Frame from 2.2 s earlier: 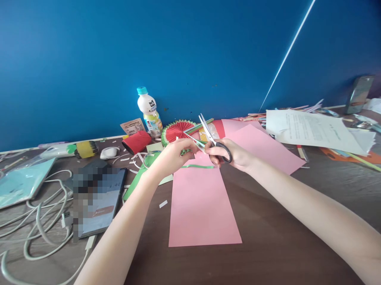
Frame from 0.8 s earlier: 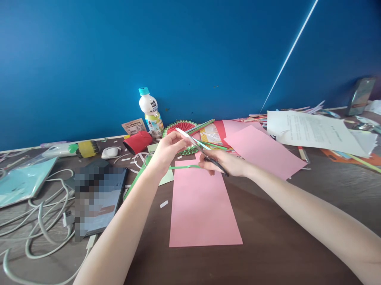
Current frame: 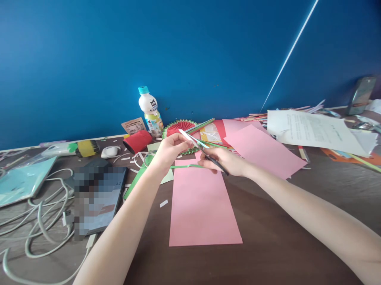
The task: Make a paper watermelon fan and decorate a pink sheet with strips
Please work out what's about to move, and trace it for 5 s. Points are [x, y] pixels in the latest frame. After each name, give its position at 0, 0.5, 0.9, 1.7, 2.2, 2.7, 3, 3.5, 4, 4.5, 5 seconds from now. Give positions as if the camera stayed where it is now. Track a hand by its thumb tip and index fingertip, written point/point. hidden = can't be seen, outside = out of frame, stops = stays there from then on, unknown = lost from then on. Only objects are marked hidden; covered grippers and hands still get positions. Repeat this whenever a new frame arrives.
left hand: [193, 143]/[189, 144] [191, 143]/[189, 144] [189, 139]/[189, 142] [188, 138]/[188, 144] [187, 138]/[188, 143] [187, 138]/[188, 143] [187, 138]/[188, 143] [187, 137]/[187, 143] [187, 137]/[187, 144] [188, 137]/[188, 144] [186, 141]/[185, 144]

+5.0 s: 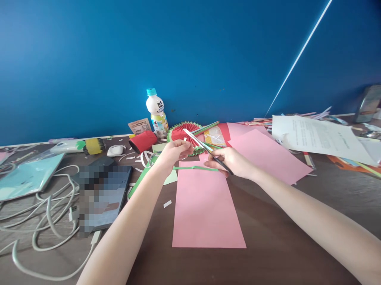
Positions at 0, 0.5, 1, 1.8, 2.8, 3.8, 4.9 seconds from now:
left hand: [193, 143]/[191, 146] [186, 135]/[185, 139] [184, 136]/[184, 139] [184, 136]/[184, 139] [186, 134]/[184, 138] [181, 131]/[179, 134] [185, 135]/[184, 138]

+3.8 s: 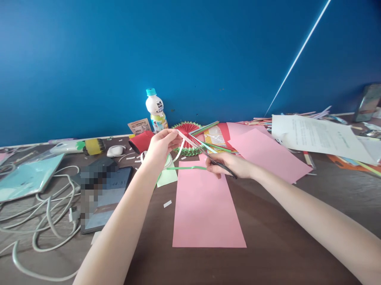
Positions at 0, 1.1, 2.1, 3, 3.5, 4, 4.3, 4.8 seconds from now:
thin pale pink paper strip: [188, 139] [189, 142] [196, 142] stops
left hand: [180, 131]/[178, 134] [184, 135]/[183, 138] [196, 142]/[195, 142] [196, 144]/[195, 144] [195, 145]/[194, 145] stops

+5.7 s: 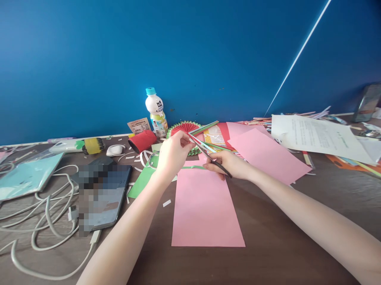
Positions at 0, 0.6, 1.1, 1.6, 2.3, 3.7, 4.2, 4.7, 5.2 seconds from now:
black-handled scissors: [211, 158] [211, 158] [211, 158] [211, 157] [212, 158] [211, 157] [209, 153] [214, 157] [231, 140]
thin pale pink paper strip: [196, 143] [196, 143] [195, 143] [195, 143] [195, 143] [195, 143] [195, 144] [188, 135] [186, 137]
left hand: [193, 145]/[191, 144] [190, 141]/[190, 144] [189, 140]/[189, 144] [189, 140]/[189, 144] [189, 139]/[189, 145] [188, 140]/[189, 145] [189, 142]/[189, 145] [177, 132]/[179, 134] [180, 134]/[179, 137]
right hand: [203, 169]/[211, 170] [204, 169]/[212, 170] [203, 168]/[211, 170] [204, 167]/[212, 170] [206, 167]/[213, 170] [205, 167]/[213, 168] [207, 163]/[212, 161] [214, 168]/[214, 159] [232, 151]/[231, 135]

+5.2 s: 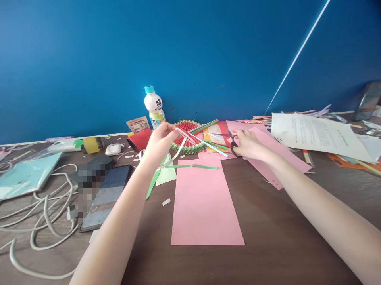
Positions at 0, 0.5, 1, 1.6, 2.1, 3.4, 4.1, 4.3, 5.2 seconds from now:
black-handled scissors: [231, 139] [241, 145] [245, 146] [254, 149] stops
thin green paper strip: [193, 165] [193, 165] [193, 165] [193, 165] [193, 165] [196, 172] [199, 165] [201, 165] [207, 166]
thin pale pink paper strip: [186, 135] [198, 154] [202, 158] [205, 169] [192, 166] [195, 173] [191, 143] [190, 143] [194, 146]
left hand: [179, 132]/[178, 135] [192, 149]/[193, 151] [196, 152]/[198, 154] [203, 159]/[204, 164] [191, 154]/[191, 161] [215, 164]/[201, 160] [204, 147]/[189, 147] [205, 146]/[190, 146] [208, 146]/[194, 147]
right hand: [232, 149]/[231, 134] [247, 151]/[244, 141] unknown

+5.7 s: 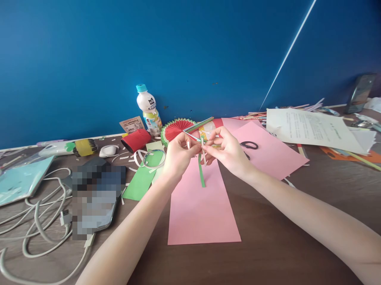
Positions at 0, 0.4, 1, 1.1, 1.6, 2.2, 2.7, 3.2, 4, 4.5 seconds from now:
thin green paper strip: [201, 165] [201, 165] [199, 166] [198, 166] [195, 169] [192, 166] [196, 158] [195, 159] [200, 169] [198, 167]
thin pale pink paper strip: [188, 145] [189, 145] [191, 146] [191, 146] hidden hidden [183, 141] [183, 141] [180, 140] [179, 140]
left hand: [202, 147]/[189, 148] [201, 147]/[189, 149] [201, 149]/[190, 150] [201, 149]/[191, 150] [198, 149]/[192, 152] [202, 144]/[191, 146] [199, 141]/[183, 144] [199, 142]/[183, 146] [197, 138]/[180, 143] [198, 138]/[181, 143]
right hand: [202, 146]/[212, 140] [202, 144]/[212, 141] [203, 141]/[213, 141] [203, 141]/[214, 141] [204, 139]/[212, 141] [204, 140]/[208, 141] [200, 149]/[208, 141] [199, 151]/[207, 145] [197, 155]/[196, 152] [197, 155]/[198, 155]

